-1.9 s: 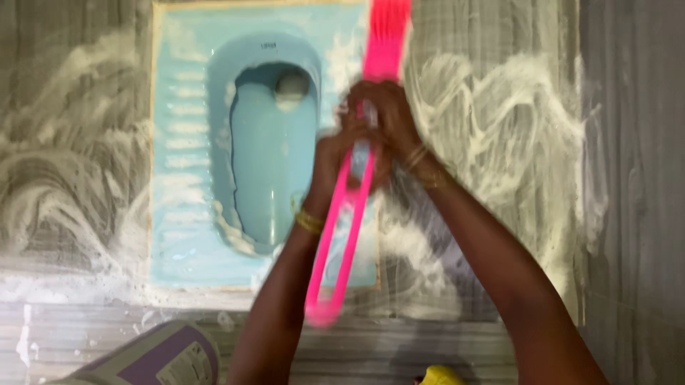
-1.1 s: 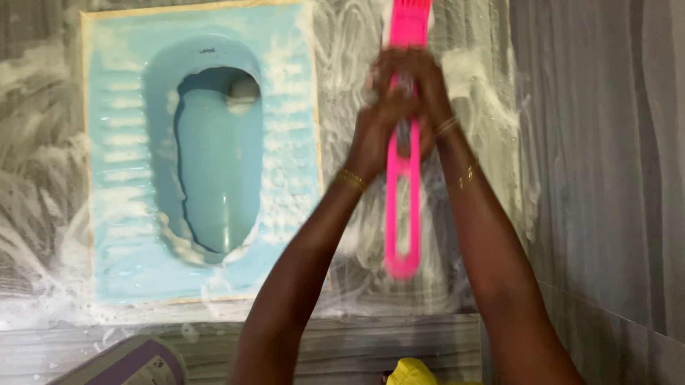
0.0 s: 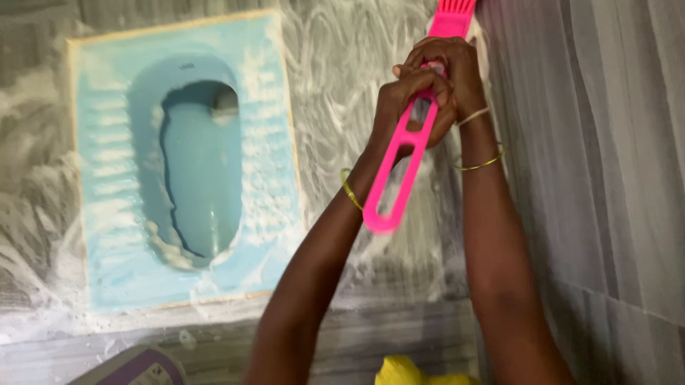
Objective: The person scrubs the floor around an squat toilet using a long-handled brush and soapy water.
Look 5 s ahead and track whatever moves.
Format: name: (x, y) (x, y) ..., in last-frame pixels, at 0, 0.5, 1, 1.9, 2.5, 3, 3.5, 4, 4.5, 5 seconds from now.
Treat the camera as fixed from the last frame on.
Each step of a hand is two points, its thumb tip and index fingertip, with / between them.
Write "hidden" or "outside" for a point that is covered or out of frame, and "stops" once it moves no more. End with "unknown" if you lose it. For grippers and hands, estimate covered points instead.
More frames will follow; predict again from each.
pink long-handled scrub brush: (430, 77) (437, 105) (427, 130) (422, 65) (425, 54) (445, 56) (354, 93) (307, 130) (292, 147) (329, 154)
left hand: (446, 119)/(440, 117) (450, 146)/(449, 122) (427, 193)/(411, 154) (426, 162)/(413, 138) (420, 141)/(417, 125) (448, 148)/(446, 145) (402, 180)/(403, 175) (364, 208)/(365, 199) (340, 214)/(342, 214) (362, 245)/(363, 242)
right hand: (410, 83)/(410, 85) (410, 83)/(413, 73) (410, 109)/(455, 68) (403, 36)/(425, 23) (410, 19)/(435, 2) (433, 28)/outside (341, 72)/(356, 51) (294, 101)/(305, 76) (278, 120)/(283, 79) (312, 133)/(322, 98)

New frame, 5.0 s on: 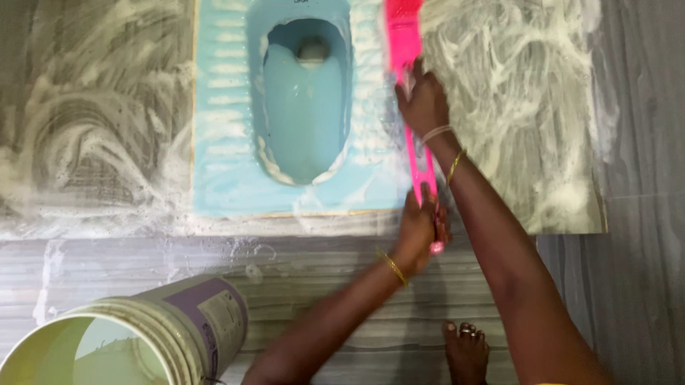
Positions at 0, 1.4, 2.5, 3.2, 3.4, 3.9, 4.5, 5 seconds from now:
pink long-handled scrub brush: (411, 109) (511, 127) (499, 86) (434, 100) (428, 93) (370, 67) (380, 53) (304, 109)
left hand: (432, 197)/(430, 196) (511, 218)/(509, 216) (510, 178)/(509, 176) (463, 199)/(457, 193) (441, 182)/(440, 181) (395, 148)/(392, 139) (389, 134)/(377, 108) (370, 162)/(352, 148)
right hand: (392, 92)/(410, 59) (490, 100)/(510, 79) (478, 56)/(497, 40) (418, 81)/(443, 43) (405, 86)/(433, 53) (370, 91)/(394, 64) (365, 49)/(392, 20) (306, 109)/(309, 72)

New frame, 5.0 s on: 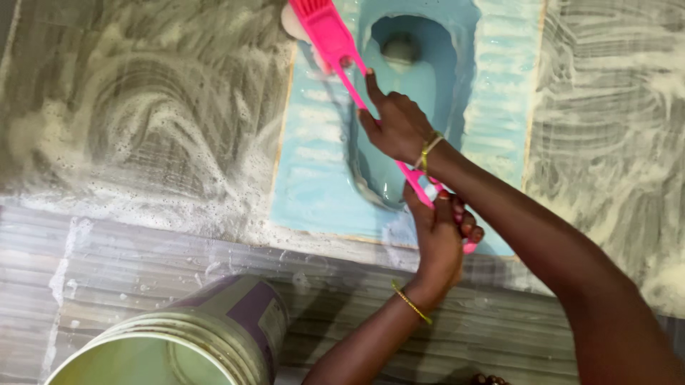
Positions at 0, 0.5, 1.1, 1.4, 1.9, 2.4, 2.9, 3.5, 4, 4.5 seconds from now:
pink long-handled scrub brush: (370, 105) (377, 120) (367, 113) (374, 130) (365, 123) (358, 113) (359, 66) (436, 16) outside outside
left hand: (439, 182)/(418, 160) (449, 205)/(444, 194) (435, 204)/(442, 214) (438, 218)/(446, 223) (422, 215)/(430, 219) (395, 207)/(401, 208) (393, 145)/(368, 112) (425, 100)/(413, 52) (387, 44)/(395, 39) (410, 44)/(407, 23)
right hand: (368, 104)/(379, 62) (370, 131)/(381, 87) (362, 129)/(374, 82) (369, 146)/(381, 101) (358, 144)/(372, 101) (346, 125)/(365, 81) (352, 68)/(371, 27) (417, 11)/outside (379, 2)/outside unknown

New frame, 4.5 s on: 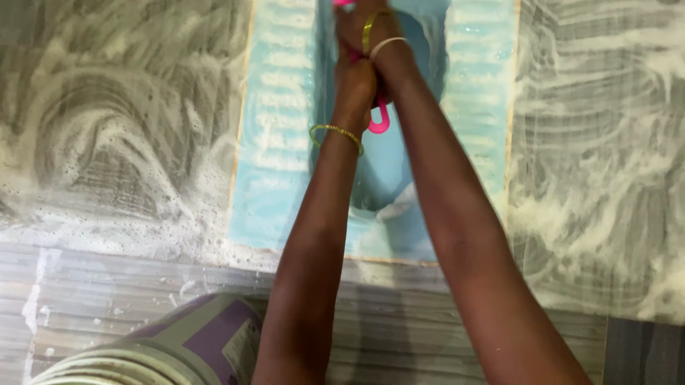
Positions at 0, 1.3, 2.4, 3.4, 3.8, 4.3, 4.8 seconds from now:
pink long-handled scrub brush: (346, 9) (435, 31) (488, 62) (449, 180) (432, 167) (455, 173) (423, 210)
left hand: (372, 56)/(369, 34) (423, 117)/(410, 73) (493, 159)/(475, 115) (394, 291)/(376, 234) (392, 346)/(389, 269) (419, 329)/(400, 274) (396, 371)/(397, 292)

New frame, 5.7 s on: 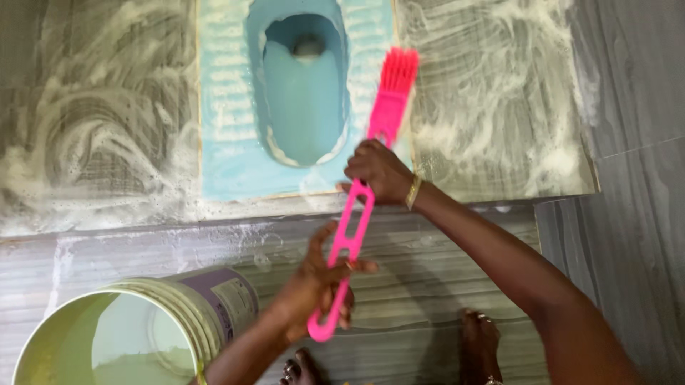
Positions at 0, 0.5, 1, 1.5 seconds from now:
pink long-handled scrub brush: (370, 169) (392, 184) (437, 165) (412, 141)
left hand: (349, 251)/(334, 216) (367, 266)/(382, 273) (395, 241)/(402, 241) (389, 224)/(390, 217)
right hand: (346, 177)/(361, 174) (369, 211)/(376, 200) (397, 183)/(413, 179) (381, 164)/(397, 159)

